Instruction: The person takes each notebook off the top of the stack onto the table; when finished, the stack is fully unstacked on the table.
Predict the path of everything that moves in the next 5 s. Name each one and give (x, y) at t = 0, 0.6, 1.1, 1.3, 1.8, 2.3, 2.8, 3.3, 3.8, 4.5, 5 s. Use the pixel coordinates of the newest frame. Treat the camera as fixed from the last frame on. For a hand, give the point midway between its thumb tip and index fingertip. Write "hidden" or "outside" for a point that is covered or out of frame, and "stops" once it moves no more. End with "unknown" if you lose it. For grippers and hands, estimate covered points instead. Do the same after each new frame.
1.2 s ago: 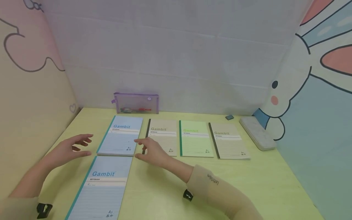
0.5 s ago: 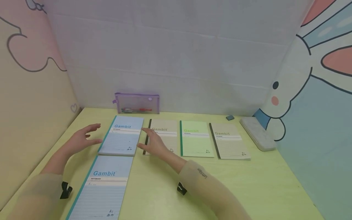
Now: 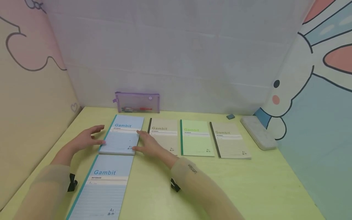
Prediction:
blue Gambit notebook: (123, 134) (122, 134) (122, 133) (123, 132) (127, 125) (132, 119) (137, 121) (145, 132) (151, 154) (155, 176) (155, 187)
left hand: (104, 134) (106, 135) (106, 134) (107, 133) (111, 126) (112, 118) (116, 118) (124, 129) (132, 147) (137, 168) (140, 178)

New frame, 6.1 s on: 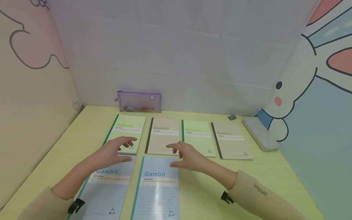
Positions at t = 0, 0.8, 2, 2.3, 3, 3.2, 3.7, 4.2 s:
green Gambit notebook: (124, 133) (124, 133) (125, 135) (125, 134) (127, 130) (128, 129) (134, 123) (145, 118)
left hand: (133, 149) (112, 125) (112, 133) (112, 133) (111, 126) (112, 123) (117, 119) (127, 116)
right hand: (167, 156) (148, 133) (136, 140) (136, 141) (138, 137) (141, 134) (147, 125) (159, 117)

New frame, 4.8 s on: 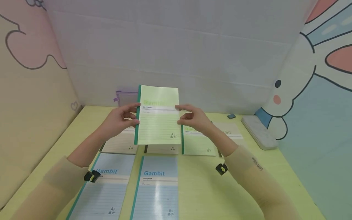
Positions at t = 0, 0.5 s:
green Gambit notebook: (158, 114) (180, 125)
left hand: (139, 113) (158, 122)
right hand: (175, 115) (199, 123)

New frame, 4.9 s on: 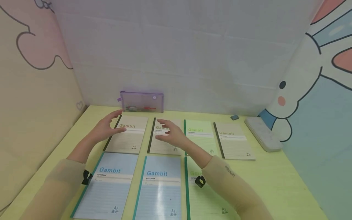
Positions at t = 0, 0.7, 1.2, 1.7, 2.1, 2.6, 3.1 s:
beige Gambit notebook: (126, 134) (126, 134) (127, 134) (127, 132) (128, 130) (132, 121) (138, 114)
left hand: (123, 120) (115, 129) (116, 133) (115, 129) (115, 124) (118, 115) (124, 109)
right hand: (155, 128) (140, 135) (139, 139) (139, 139) (140, 136) (143, 128) (153, 118)

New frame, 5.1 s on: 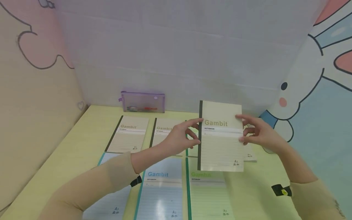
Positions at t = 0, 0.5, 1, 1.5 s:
beige Gambit notebook: (221, 136) (239, 158) (247, 171) (249, 184)
left hand: (201, 131) (219, 150) (228, 163) (227, 174)
right hand: (237, 129) (254, 145) (260, 158) (258, 170)

